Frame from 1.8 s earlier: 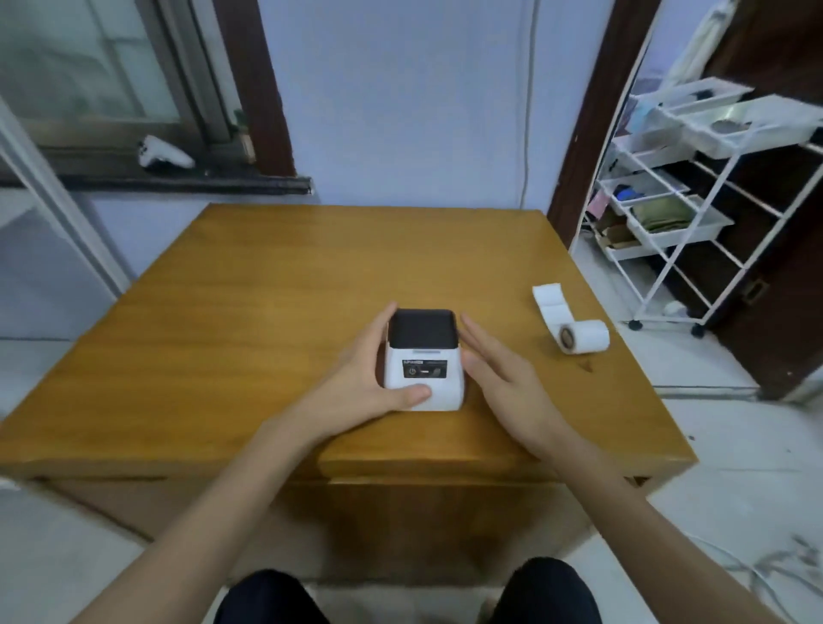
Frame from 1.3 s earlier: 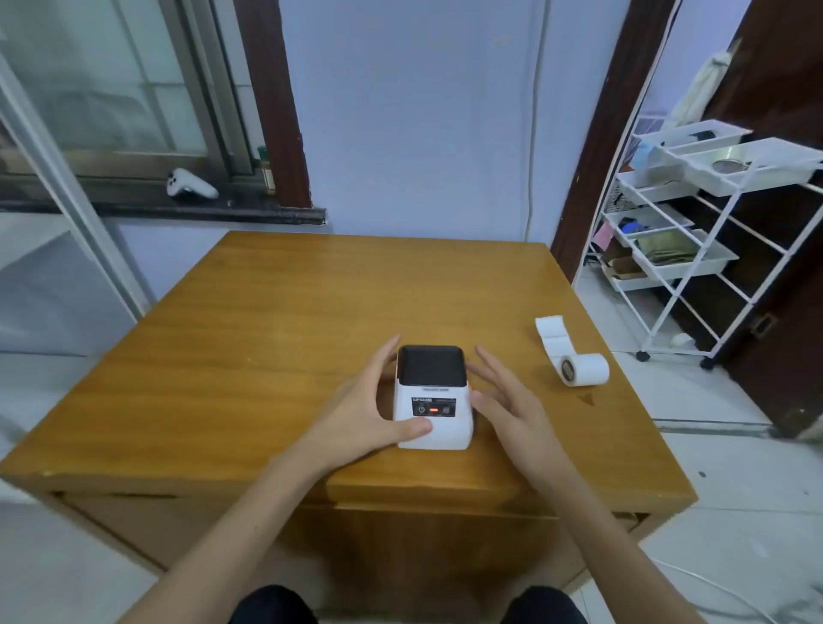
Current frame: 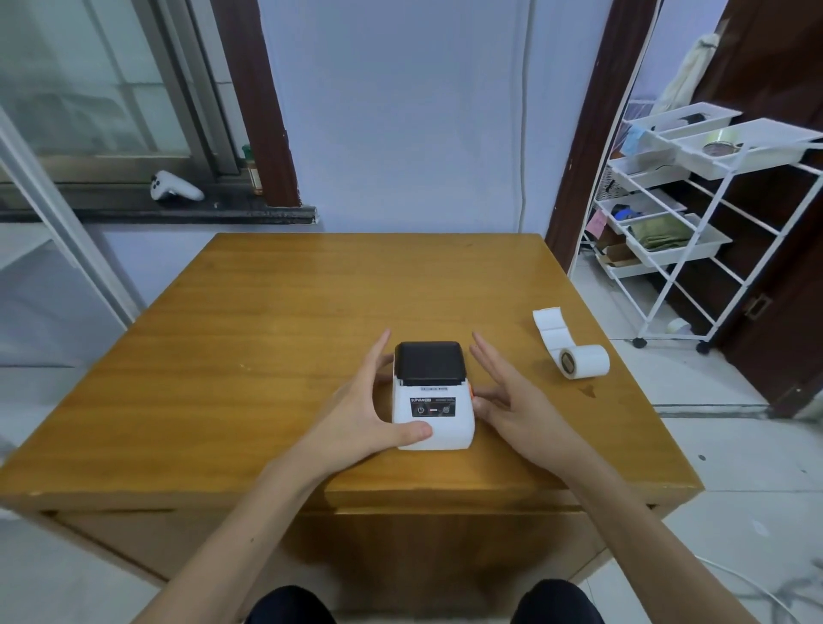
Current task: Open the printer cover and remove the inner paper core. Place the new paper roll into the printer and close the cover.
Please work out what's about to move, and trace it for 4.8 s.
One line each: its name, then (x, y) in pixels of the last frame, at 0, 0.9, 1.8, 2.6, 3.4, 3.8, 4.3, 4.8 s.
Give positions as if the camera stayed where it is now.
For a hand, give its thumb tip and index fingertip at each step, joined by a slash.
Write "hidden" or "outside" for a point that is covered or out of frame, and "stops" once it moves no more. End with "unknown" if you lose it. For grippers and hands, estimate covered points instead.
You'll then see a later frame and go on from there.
small white paper core: hidden (429, 378) (427, 376) (520, 379) (520, 392) stops
white label paper roll: (584, 362) (584, 362) (584, 362) (584, 362) (584, 363) (580, 362) (582, 364) (560, 375)
right hand: (468, 400)/(471, 329) (457, 299)/(448, 324) (424, 383)/(420, 373) (512, 375)/(513, 360) (591, 343)/(592, 366) (554, 337)/(591, 372) (593, 354)/(595, 366) (562, 375)/(561, 369)

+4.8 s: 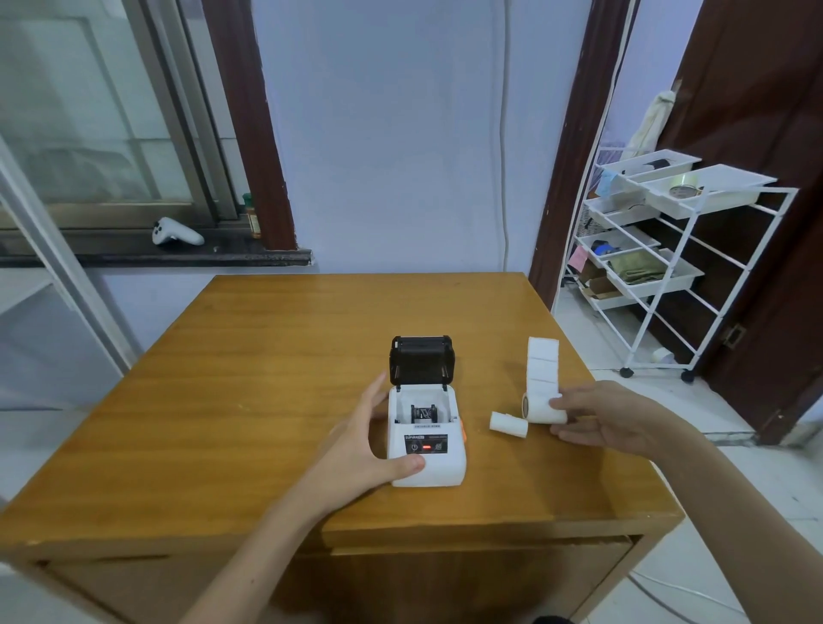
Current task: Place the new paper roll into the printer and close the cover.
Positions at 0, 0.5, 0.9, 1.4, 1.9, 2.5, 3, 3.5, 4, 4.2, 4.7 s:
white label paper roll: (545, 408) (546, 414) (546, 419) (547, 432) (548, 435) (548, 437) (550, 404) (551, 377) (550, 379) (554, 374) (560, 372)
right hand: (547, 409)/(547, 402) (547, 413)/(539, 394) (542, 410)/(540, 393) (541, 419)/(531, 401) (546, 422)/(526, 399) (546, 424)/(524, 405) (551, 398)/(540, 374) (555, 376)/(545, 367) (554, 378)/(554, 364) (556, 377)/(550, 376) (565, 378)/(552, 373)

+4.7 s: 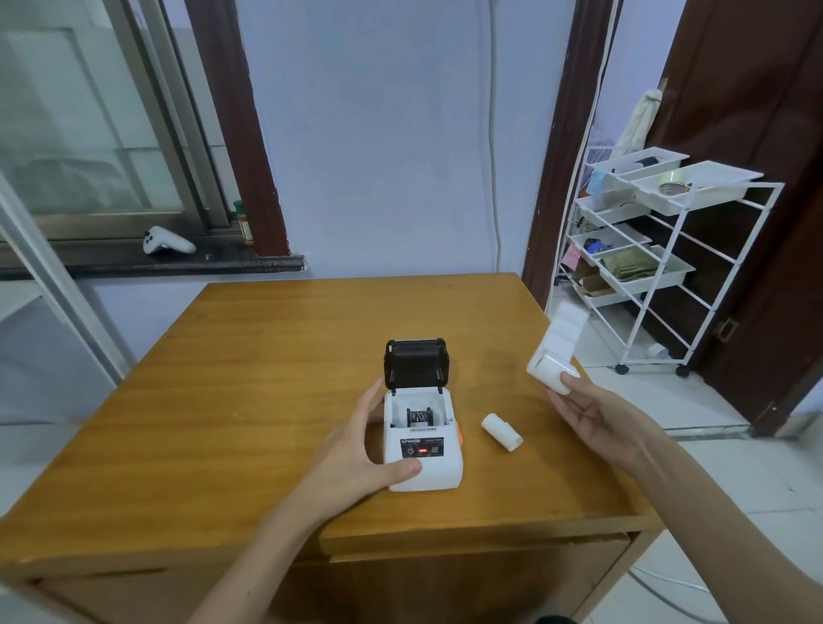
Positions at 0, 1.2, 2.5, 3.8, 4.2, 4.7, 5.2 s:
white label paper roll: (554, 372) (423, 397) (431, 393) (424, 397) (421, 410) (418, 411) (416, 415)
left hand: (433, 468)/(391, 369) (431, 464)/(390, 366) (427, 463)/(413, 399) (428, 466)/(409, 410) (427, 467)/(409, 406) (427, 468)/(407, 409) (424, 469)/(404, 417)
right hand: (559, 377)/(546, 372) (431, 390)/(438, 385) (438, 378)/(439, 380) (431, 384)/(431, 383) (427, 398)/(424, 398) (422, 396)/(426, 402) (423, 395)/(430, 407)

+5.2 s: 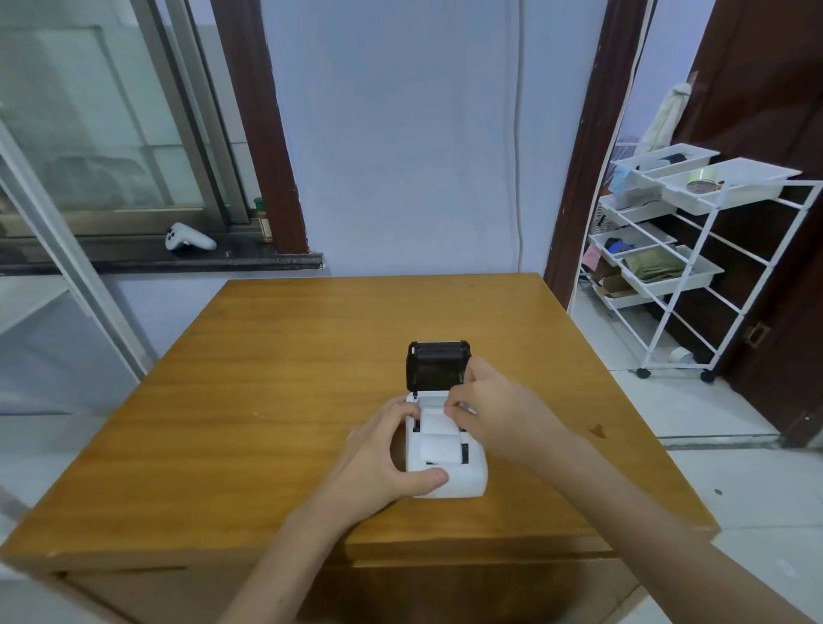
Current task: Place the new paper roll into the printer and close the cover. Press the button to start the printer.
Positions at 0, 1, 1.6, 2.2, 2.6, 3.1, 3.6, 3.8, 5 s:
left hand: (448, 476)/(427, 422) (448, 477)/(437, 414) (454, 484)/(408, 385) (452, 479)/(438, 396) (448, 480)/(438, 404) (454, 494)/(432, 395) (456, 493)/(413, 375) (456, 492)/(414, 375) (458, 490)/(402, 377)
right hand: (447, 399)/(453, 411) (478, 363)/(493, 395) (472, 372)/(455, 361) (464, 409)/(454, 385) (462, 416)/(453, 389) (467, 418)/(456, 387) (475, 461)/(477, 400) (460, 455)/(471, 396) (461, 445)/(487, 389)

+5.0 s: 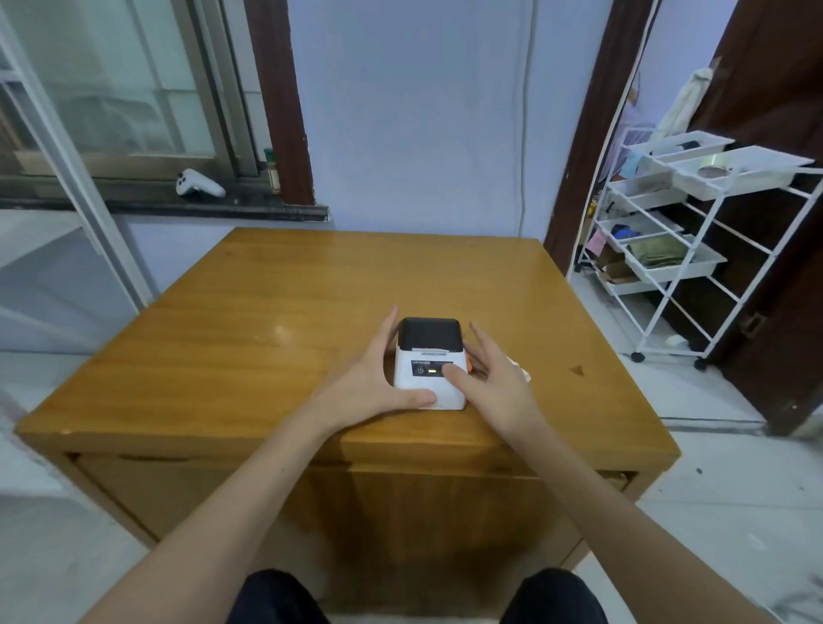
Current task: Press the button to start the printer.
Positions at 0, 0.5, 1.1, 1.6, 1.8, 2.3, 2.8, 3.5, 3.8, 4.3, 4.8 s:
right hand: (446, 366)/(475, 322) (446, 361)/(473, 316) (446, 360)/(472, 315) (446, 361)/(470, 316) (446, 361)/(468, 317) (444, 361)/(469, 311) (461, 346)/(460, 327) stops

